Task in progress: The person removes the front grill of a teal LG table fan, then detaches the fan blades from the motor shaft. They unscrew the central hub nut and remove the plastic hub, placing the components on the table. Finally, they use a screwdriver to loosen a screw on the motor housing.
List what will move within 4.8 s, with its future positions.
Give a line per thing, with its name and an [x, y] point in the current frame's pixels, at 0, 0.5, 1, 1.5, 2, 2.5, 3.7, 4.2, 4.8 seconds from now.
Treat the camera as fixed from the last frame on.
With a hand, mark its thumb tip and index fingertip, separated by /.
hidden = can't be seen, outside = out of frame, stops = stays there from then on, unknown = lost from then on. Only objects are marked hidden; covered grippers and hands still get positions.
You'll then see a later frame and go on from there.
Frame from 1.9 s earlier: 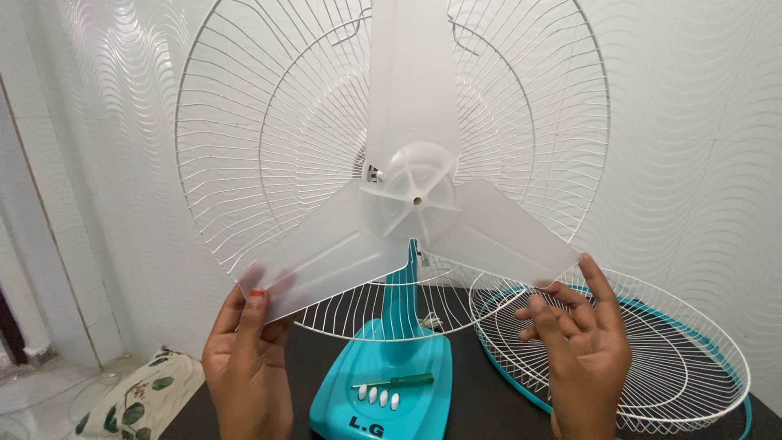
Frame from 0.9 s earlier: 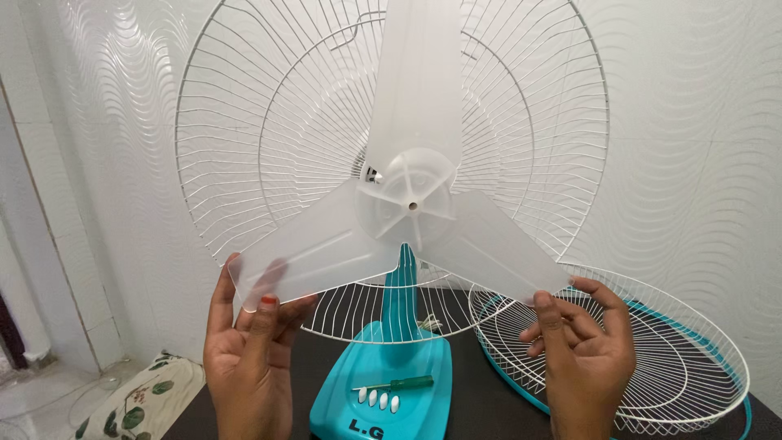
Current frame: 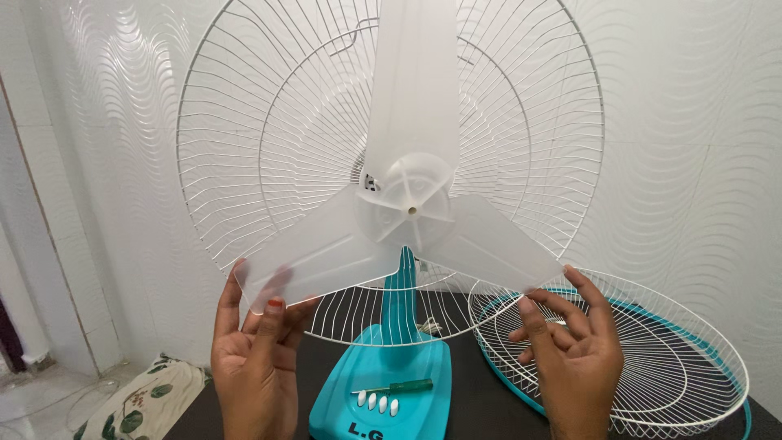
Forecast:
translucent three-blade fan propeller: [412, 209] [413, 211] [411, 205] [415, 210] [419, 223] [438, 206] [721, 292] [690, 336] [645, 347]
left hand: [276, 297]/[240, 273] [283, 297]/[250, 274] [272, 303]/[242, 276] [274, 298]/[240, 273] [275, 303]/[242, 284] [293, 300]/[258, 280] [515, 341]/[489, 304] [527, 359]/[503, 349] [525, 358]/[499, 353]
right hand: [527, 303]/[571, 276] [518, 308]/[574, 269] [535, 303]/[576, 277] [531, 301]/[571, 278] [542, 301]/[577, 281] [574, 299]/[616, 285] outside outside outside

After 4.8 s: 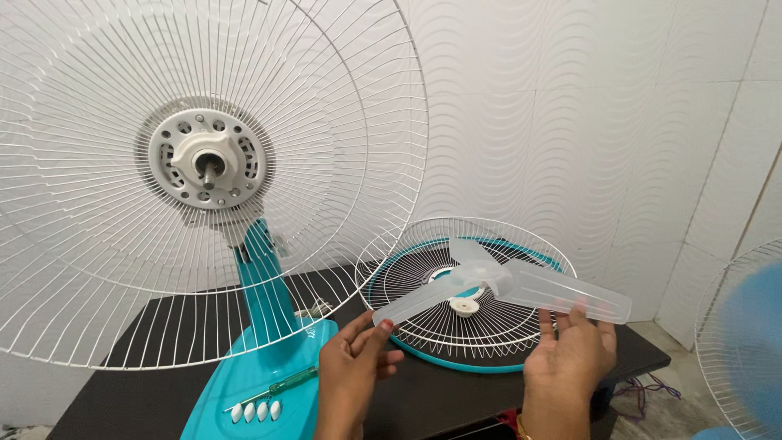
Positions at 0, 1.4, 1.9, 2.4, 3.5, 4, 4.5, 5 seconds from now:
translucent three-blade fan propeller: [484, 275] [462, 273] [455, 276] [441, 284] stops
teal table fan with white rear grill: [252, 241] [252, 241] [252, 241] [252, 241] [252, 241] [239, 258] [240, 259] [192, 266]
left hand: [386, 317]/[370, 318] [390, 320]/[373, 308] [400, 320]/[385, 304] [380, 338]/[377, 324] [275, 381]/[288, 366] [206, 414]/[186, 411] [214, 418]/[192, 429] [199, 396]/[195, 411]
right hand: [579, 309]/[600, 307] [521, 279]/[514, 297] [518, 280]/[498, 289] [488, 276]/[477, 274] [348, 303]/[348, 304] outside/[317, 376] outside/[334, 361] [300, 373]/[336, 328]

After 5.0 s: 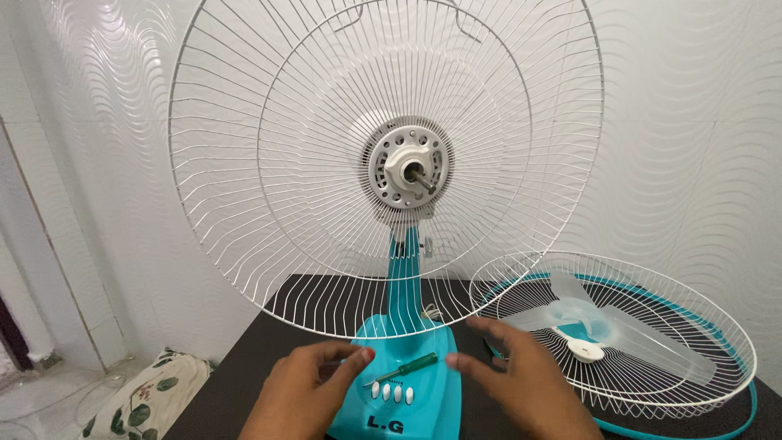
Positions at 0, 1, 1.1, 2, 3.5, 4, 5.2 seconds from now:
left hand: [367, 352]/[352, 364] [387, 221]/[363, 174] [384, 214]/[360, 164] [363, 195]/[338, 140] [346, 157]/[305, 110] [370, 185]/[354, 129] [407, 214]/[391, 160]
right hand: [448, 359]/[476, 329] [393, 214]/[419, 142] [389, 217]/[404, 147] [382, 200]/[411, 149] [381, 166]/[421, 171] [393, 200]/[420, 156] [399, 199]/[422, 171]

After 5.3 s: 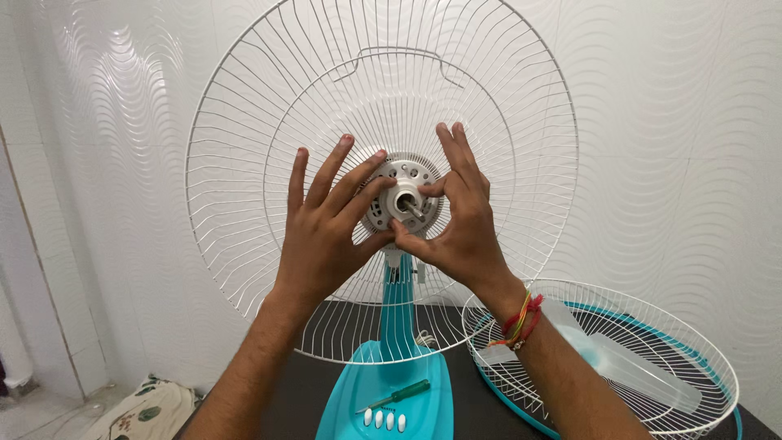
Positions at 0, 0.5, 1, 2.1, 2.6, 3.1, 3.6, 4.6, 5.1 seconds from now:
left hand: [402, 241]/[390, 188] [401, 239]/[391, 192] [399, 241]/[389, 193] [397, 238]/[380, 199] [398, 239]/[383, 202] [397, 240]/[374, 209] [396, 240]/[372, 205] [404, 243]/[388, 182] [409, 240]/[391, 180]
right hand: [395, 226]/[417, 202] [396, 226]/[418, 200] [396, 226]/[417, 196] [397, 232]/[409, 189] [400, 233]/[409, 194] [398, 238]/[402, 189] [401, 243]/[400, 187] [419, 221]/[408, 171] [419, 218]/[415, 186]

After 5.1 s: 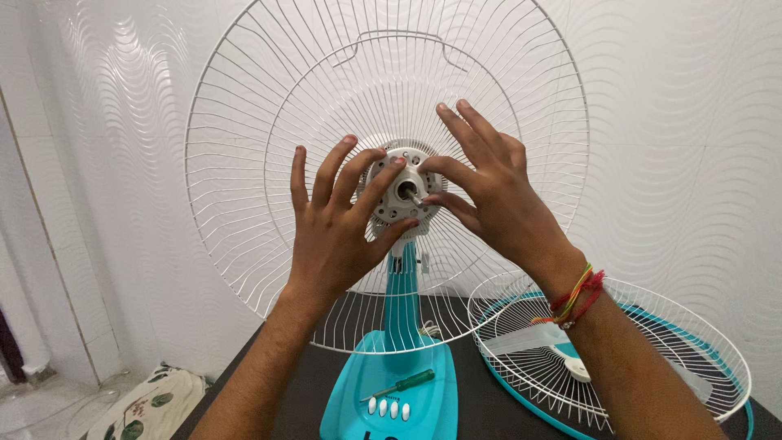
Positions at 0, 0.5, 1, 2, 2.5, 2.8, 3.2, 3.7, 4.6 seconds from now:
left hand: [417, 230]/[399, 168] [416, 234]/[395, 166] [416, 230]/[382, 171] [411, 221]/[380, 197] [408, 220]/[393, 169] [410, 220]/[397, 166] [418, 222]/[391, 172] [417, 217]/[383, 183] [422, 220]/[390, 161]
right hand: [428, 207]/[424, 174] [428, 207]/[430, 190] [429, 197]/[432, 179] [416, 216]/[410, 168] [425, 209]/[400, 172] [437, 205]/[411, 168] [410, 200]/[423, 180] [413, 199]/[430, 181] [412, 199]/[409, 172]

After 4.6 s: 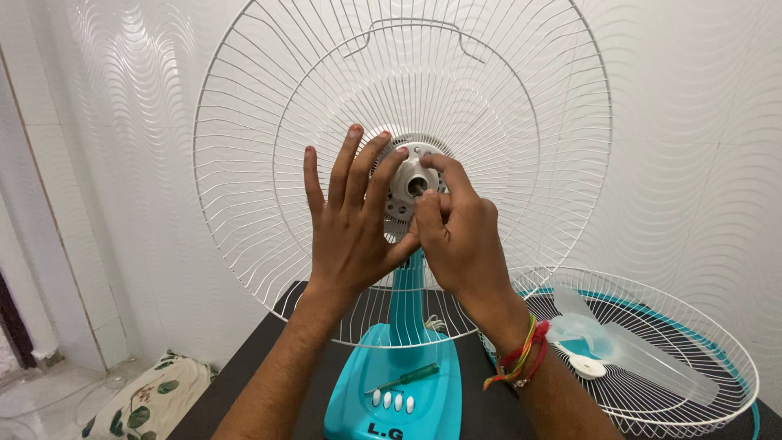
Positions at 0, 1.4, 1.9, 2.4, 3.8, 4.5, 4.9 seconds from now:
left hand: [433, 215]/[402, 154] [420, 213]/[390, 184] [428, 207]/[389, 194] [431, 210]/[398, 159] [435, 215]/[397, 161] [435, 212]/[393, 180] [433, 213]/[392, 180]
right hand: [424, 193]/[421, 166] [419, 192]/[451, 194] [419, 185]/[422, 161] [426, 190]/[404, 174] [426, 189]/[410, 171] [420, 186]/[430, 171] [420, 192]/[407, 172]

